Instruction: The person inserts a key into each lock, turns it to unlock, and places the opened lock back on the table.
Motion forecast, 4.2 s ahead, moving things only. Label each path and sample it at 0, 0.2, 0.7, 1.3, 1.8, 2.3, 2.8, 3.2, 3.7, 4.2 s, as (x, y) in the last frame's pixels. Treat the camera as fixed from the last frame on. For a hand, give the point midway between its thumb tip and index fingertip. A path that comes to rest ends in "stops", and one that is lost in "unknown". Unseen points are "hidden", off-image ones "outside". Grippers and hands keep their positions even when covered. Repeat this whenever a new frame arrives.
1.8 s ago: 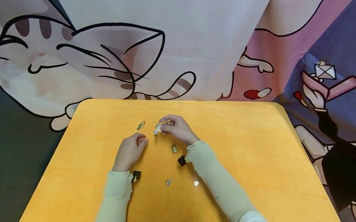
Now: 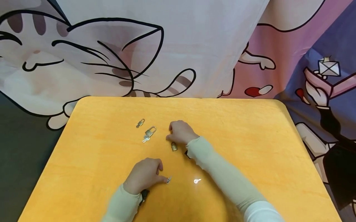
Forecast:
medium brass padlock: (174, 147) (174, 147) (174, 148) (173, 146) (172, 145) (175, 134) (179, 128) (178, 128) (177, 129) (177, 130)
small key on a ring: (169, 180) (168, 178) (167, 171) (166, 164) (166, 157) (168, 143) (173, 133) stops
left hand: (163, 178) (165, 179) (165, 183) (162, 169) (164, 161) (168, 145) (173, 135) stops
right hand: (167, 135) (171, 138) (171, 144) (171, 149) (171, 148) (172, 135) (178, 126) (179, 125) (178, 126) (177, 128)

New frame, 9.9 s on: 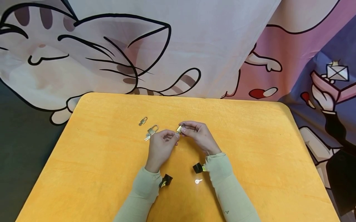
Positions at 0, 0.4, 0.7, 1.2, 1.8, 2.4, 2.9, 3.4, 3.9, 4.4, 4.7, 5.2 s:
medium brass padlock: (180, 128) (180, 130) (180, 130) (180, 130) (179, 130) (179, 131) (179, 131) (179, 131) (179, 131) (178, 132) (178, 133) (175, 136)
small key on a ring: (177, 133) (178, 133) (178, 134) (178, 135) (177, 135) (177, 135) (177, 136) (177, 136) (177, 136) (176, 136) (175, 137) (172, 142)
left hand: (179, 136) (178, 136) (178, 137) (179, 137) (179, 138) (178, 139) (178, 140) (178, 140) (179, 139) (178, 139) (177, 141) (171, 144)
right hand: (180, 127) (180, 128) (179, 128) (180, 129) (180, 129) (179, 130) (179, 130) (179, 131) (179, 130) (179, 130) (178, 132) (175, 135)

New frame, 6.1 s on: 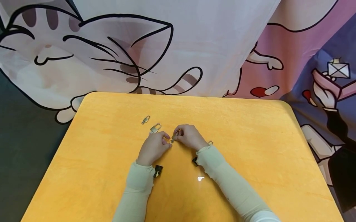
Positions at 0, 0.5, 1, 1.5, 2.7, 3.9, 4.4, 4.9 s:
small shiny padlock: (210, 143) (210, 143) (210, 143) (210, 143) (201, 129) (193, 128) stops
single silver key: (201, 178) (201, 178) (201, 178) (201, 178) (196, 149) (189, 132) stops
left hand: (170, 144) (179, 149) (195, 167) (197, 178) (196, 151) (188, 133) stops
right hand: (174, 137) (182, 131) (206, 130) (208, 140) (199, 127) (192, 128) stops

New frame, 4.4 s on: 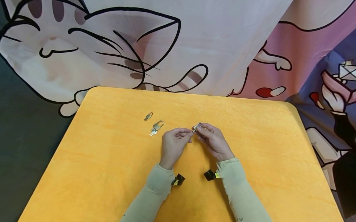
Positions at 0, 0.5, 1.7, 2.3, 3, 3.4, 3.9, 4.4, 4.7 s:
left hand: (192, 133) (191, 132) (192, 133) (194, 135) (196, 137) (195, 139) stops

